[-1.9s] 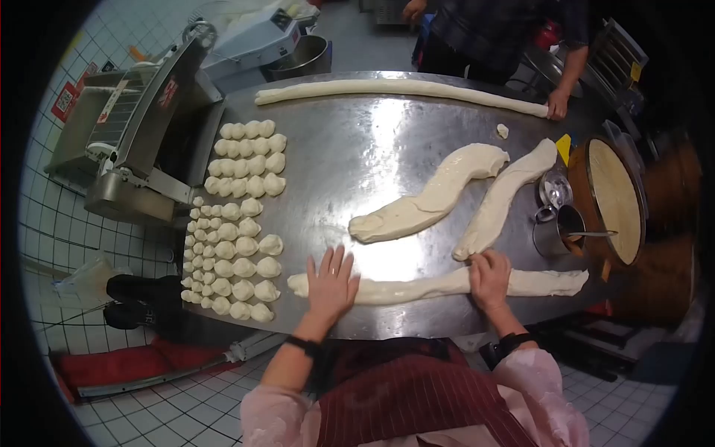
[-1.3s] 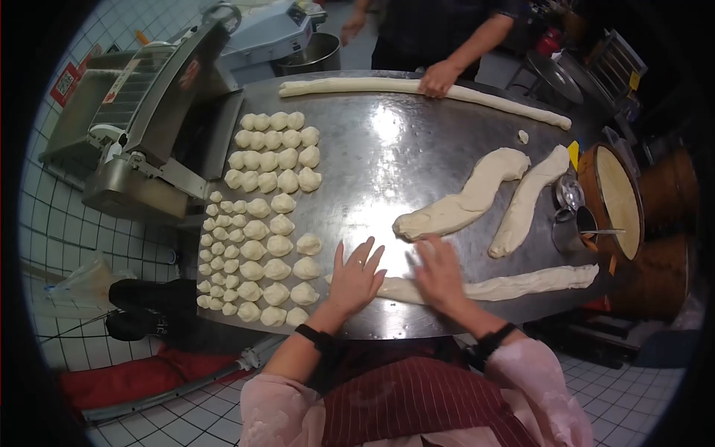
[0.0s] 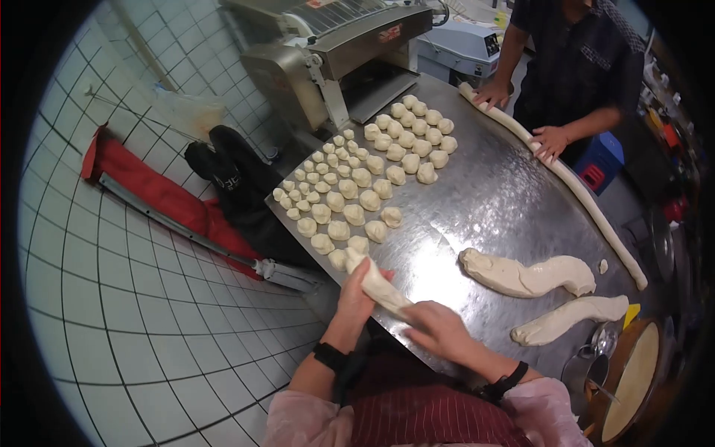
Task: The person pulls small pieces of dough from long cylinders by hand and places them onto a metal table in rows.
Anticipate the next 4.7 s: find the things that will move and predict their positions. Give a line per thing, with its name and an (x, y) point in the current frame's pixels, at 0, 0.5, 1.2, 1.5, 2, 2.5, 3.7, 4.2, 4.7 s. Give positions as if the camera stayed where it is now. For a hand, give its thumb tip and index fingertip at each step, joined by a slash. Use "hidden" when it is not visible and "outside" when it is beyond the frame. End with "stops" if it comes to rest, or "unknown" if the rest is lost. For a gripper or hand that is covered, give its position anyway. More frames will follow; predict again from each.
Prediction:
long dough log: (408, 313) (442, 337) (445, 339) (440, 329) (433, 319) (448, 327) (445, 335) (447, 344) (423, 349)
small dough piece: hidden (412, 273) (428, 222) (407, 204) (399, 213) stops
small dough piece: hidden hidden hidden hidden hidden (412, 260) (404, 204) stops
left hand: (369, 261)/(379, 266) (417, 293)/(403, 264) (416, 289)/(413, 281) (397, 275)/(393, 272) (389, 262)/(389, 261) (432, 288)/(436, 278) (398, 286)/(399, 275) (415, 308)/(418, 293) (384, 324)/(387, 326)
right hand: (407, 338)/(402, 312) (392, 288)/(398, 263) (417, 222)/(417, 205) (405, 211)/(398, 194) (406, 212)/(403, 192) (403, 275)/(404, 255) (409, 255)/(403, 235) (405, 300)/(393, 290) (389, 213)/(389, 210)

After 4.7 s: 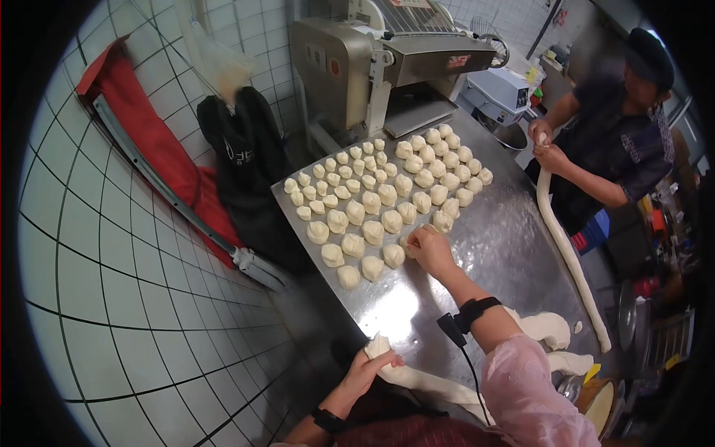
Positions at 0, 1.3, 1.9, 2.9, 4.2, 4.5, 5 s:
long dough log: (430, 384) (438, 395) (423, 391) (448, 395) (460, 396) (452, 388) (473, 396)
small dough piece: hidden (399, 317) (363, 297) stops
small dough piece: hidden hidden hidden (415, 314) (389, 289) stops
small dough piece: hidden hidden hidden hidden (435, 328) (417, 276) (409, 278)
left hand: (392, 355)/(394, 357) (425, 368)/(423, 358) (386, 350)/(384, 349) (436, 366)/(437, 356) (448, 367)/(452, 353) (416, 349)/(414, 348) (441, 339)/(438, 327)
right hand: (415, 241)/(415, 238) (395, 333)/(396, 310) (369, 312)/(363, 291) (406, 332)/(407, 309) (430, 342)/(433, 321) (416, 288)/(420, 267) (439, 369)/(432, 339)

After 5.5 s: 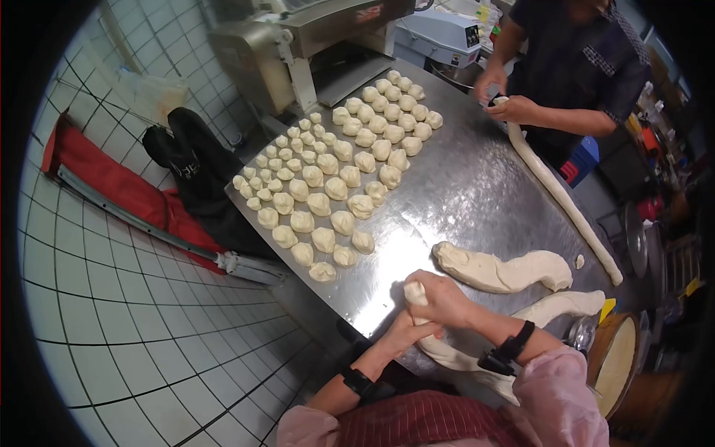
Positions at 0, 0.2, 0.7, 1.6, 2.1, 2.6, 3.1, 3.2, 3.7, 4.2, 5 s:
long dough log: (454, 359) (453, 363) (456, 355) (463, 372) (453, 358) (502, 378) (466, 359) (450, 353) (447, 350) (450, 354) (452, 348)
small dough piece: (416, 294) (407, 223) (381, 226) stops
small dough piece: hidden hidden hidden (423, 215) (396, 210) stops
small dough piece: hidden hidden hidden hidden hidden hidden hidden hidden (393, 268) (411, 233) (409, 196)
left hand: (438, 334)/(441, 318) (435, 333)/(434, 330) (414, 308)/(415, 306) (443, 343)/(441, 338) (430, 331)/(429, 327) (457, 332)/(453, 330) (388, 271)/(388, 269) (369, 265)/(368, 262) (404, 264)/(388, 241) (427, 301)/(427, 295) (411, 270)/(406, 258)
right hand: (413, 308)/(408, 283) (400, 235)/(405, 212) (419, 289)/(417, 263) (413, 230)/(417, 205) (432, 268)/(435, 243) (513, 399)/(530, 381) (475, 388)/(487, 370) (463, 381)/(473, 359) (389, 298)/(387, 263) (404, 249)/(409, 217) (407, 296)/(400, 270)

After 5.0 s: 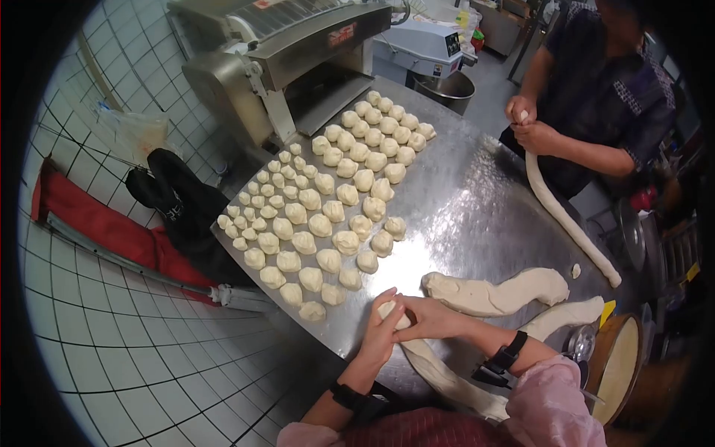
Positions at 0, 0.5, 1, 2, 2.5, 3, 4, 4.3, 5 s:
long dough log: (445, 380) (446, 381) (437, 371) (471, 393) (440, 377) (443, 378) (449, 405) (439, 420) (440, 408)
small dough piece: (391, 313) (402, 287) (401, 209) stops
small dough piece: hidden hidden hidden (416, 251) (419, 189) (411, 192) stops
small dough piece: hidden hidden hidden hidden hidden hidden (397, 371) (366, 312) (332, 330)
left hand: (400, 307)/(395, 293) (438, 345)/(436, 337) (397, 324)/(394, 326) (449, 373)/(450, 363) (404, 347)/(402, 344) (408, 344)/(406, 343) (422, 392)/(420, 361) (413, 402)/(411, 396) (382, 361)/(381, 347)
right hand: (396, 335)/(388, 308) (396, 297)/(397, 277) (408, 219)/(398, 202) (413, 255)/(415, 245) (411, 199)/(413, 188) (412, 198)/(411, 187) (393, 388)/(391, 366) (362, 333)/(360, 310) (391, 390)/(377, 356)

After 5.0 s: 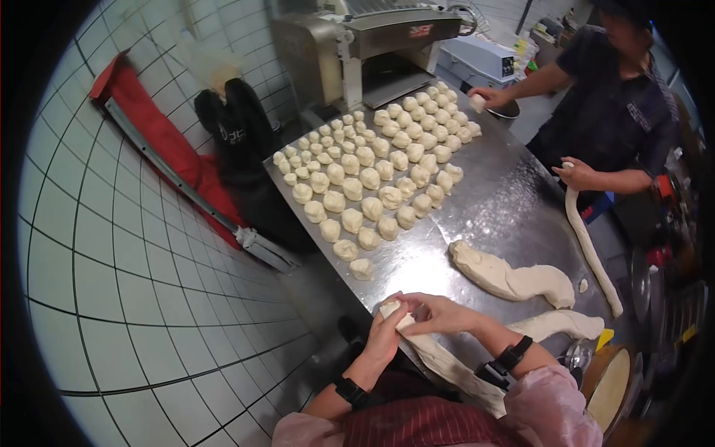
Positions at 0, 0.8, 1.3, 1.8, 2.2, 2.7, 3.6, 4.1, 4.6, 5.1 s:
long dough log: (447, 367) (449, 365) (443, 354) (453, 363) (430, 348) (438, 350) (455, 353) (443, 341) (436, 330) (452, 337)
small dough piece: hidden (411, 251) (384, 261) stops
small dough piece: hidden hidden hidden (427, 303) (421, 248) (418, 255) (404, 251) stops
small dough piece: hidden hidden hidden hidden hidden hidden (426, 292) (430, 229) (422, 235) (422, 235)
left hand: (402, 305)/(402, 295) (423, 324)/(421, 319) (396, 292)/(398, 289) (443, 325)/(442, 304) (400, 299)/(400, 301) (402, 306)/(405, 308) (428, 310)/(421, 279) (413, 295)/(413, 292) (405, 274)/(405, 266) (443, 310)/(441, 282)
right hand: (407, 332)/(398, 301) (404, 263)/(408, 242) (409, 316)/(401, 286) (423, 315)/(422, 296) (417, 259)/(418, 236) (417, 263)/(417, 245) (420, 306)/(418, 283) (428, 231)/(435, 216) (422, 282)/(421, 252) (423, 294)/(422, 272)

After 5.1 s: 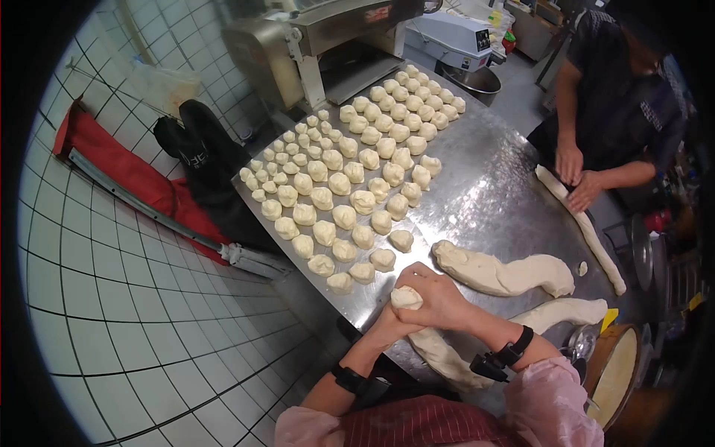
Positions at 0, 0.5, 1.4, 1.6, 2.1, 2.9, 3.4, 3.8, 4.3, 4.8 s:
long dough log: (438, 352) (429, 344) (449, 348) (448, 351) (431, 328) (445, 341) (427, 327) (424, 327) (430, 353) (452, 365)
small dough piece: (406, 298) (423, 211) (417, 224) stops
small dough piece: hidden hidden (428, 293) (426, 274) (430, 206) stops
small dough piece: hidden hidden hidden hidden hidden (430, 278) (439, 189) stops
left hand: (427, 323)/(423, 291) (395, 302)/(393, 302) (440, 322)/(436, 282) (443, 320)/(443, 298) (403, 284)/(401, 283) (447, 312)/(447, 294) (411, 288)/(408, 285) (423, 281)/(415, 265) (439, 334)/(430, 301) (456, 344)/(443, 324)
right hand: (401, 312)/(399, 288) (419, 225)/(421, 202) (421, 309)/(419, 283) (419, 288)/(419, 264) (433, 219)/(426, 198) (425, 290)/(425, 267) (441, 197)/(437, 180) (427, 306)/(417, 271) (407, 330)/(405, 304) (433, 357)/(426, 334)

